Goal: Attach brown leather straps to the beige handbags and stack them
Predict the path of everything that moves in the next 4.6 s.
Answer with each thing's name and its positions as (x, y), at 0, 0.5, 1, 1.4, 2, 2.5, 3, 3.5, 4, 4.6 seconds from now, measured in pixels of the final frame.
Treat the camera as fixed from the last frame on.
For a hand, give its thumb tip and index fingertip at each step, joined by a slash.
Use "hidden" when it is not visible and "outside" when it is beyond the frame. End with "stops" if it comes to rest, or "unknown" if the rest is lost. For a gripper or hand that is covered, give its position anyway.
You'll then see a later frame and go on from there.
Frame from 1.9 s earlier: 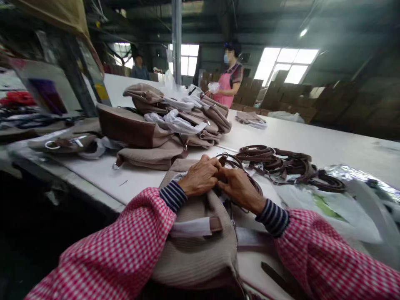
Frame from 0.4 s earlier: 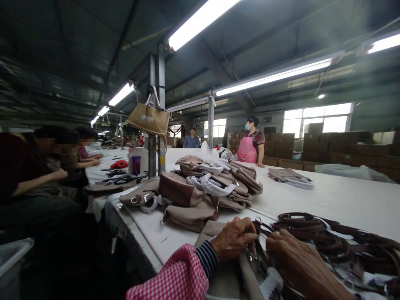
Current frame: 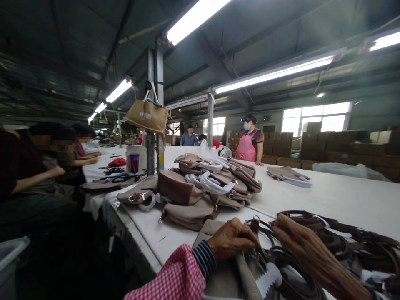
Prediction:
beige handbag with white-wrapped handles: (233, 282) (232, 282) (233, 284) (233, 284) (234, 285) (235, 287) (235, 288) (235, 289) (234, 291) (233, 293)
coiled brown leather strap: (289, 267) (284, 271) (285, 277) (284, 276) (283, 275) (285, 278) stops
left hand: (259, 250)/(262, 250) (258, 245)/(254, 232) (258, 253)/(255, 238) (259, 251)/(256, 236) (258, 246)/(257, 244) (257, 251)/(257, 248) (258, 253)/(257, 250) (257, 252)/(257, 248) (255, 248)/(255, 247) (254, 251)/(254, 251)
right hand: (276, 238)/(274, 235) (259, 232)/(262, 245) (253, 246)/(260, 255) (254, 247)/(263, 258) (257, 239)/(264, 254) (256, 241)/(261, 262) (255, 241)/(262, 263) (254, 242)/(263, 255) (255, 237)/(260, 254) (252, 243)/(260, 260)

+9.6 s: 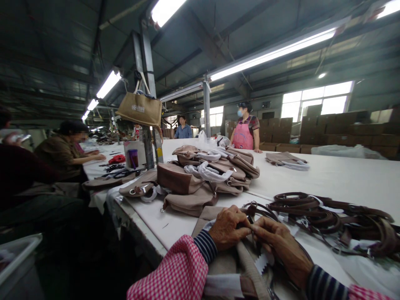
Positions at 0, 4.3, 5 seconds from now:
beige handbag with white-wrapped handles: (231, 268) (225, 291) (222, 296)
coiled brown leather strap: (279, 253) (281, 236) (271, 226)
left hand: (251, 234)/(252, 231) (250, 228)/(250, 231) (238, 234)/(251, 245)

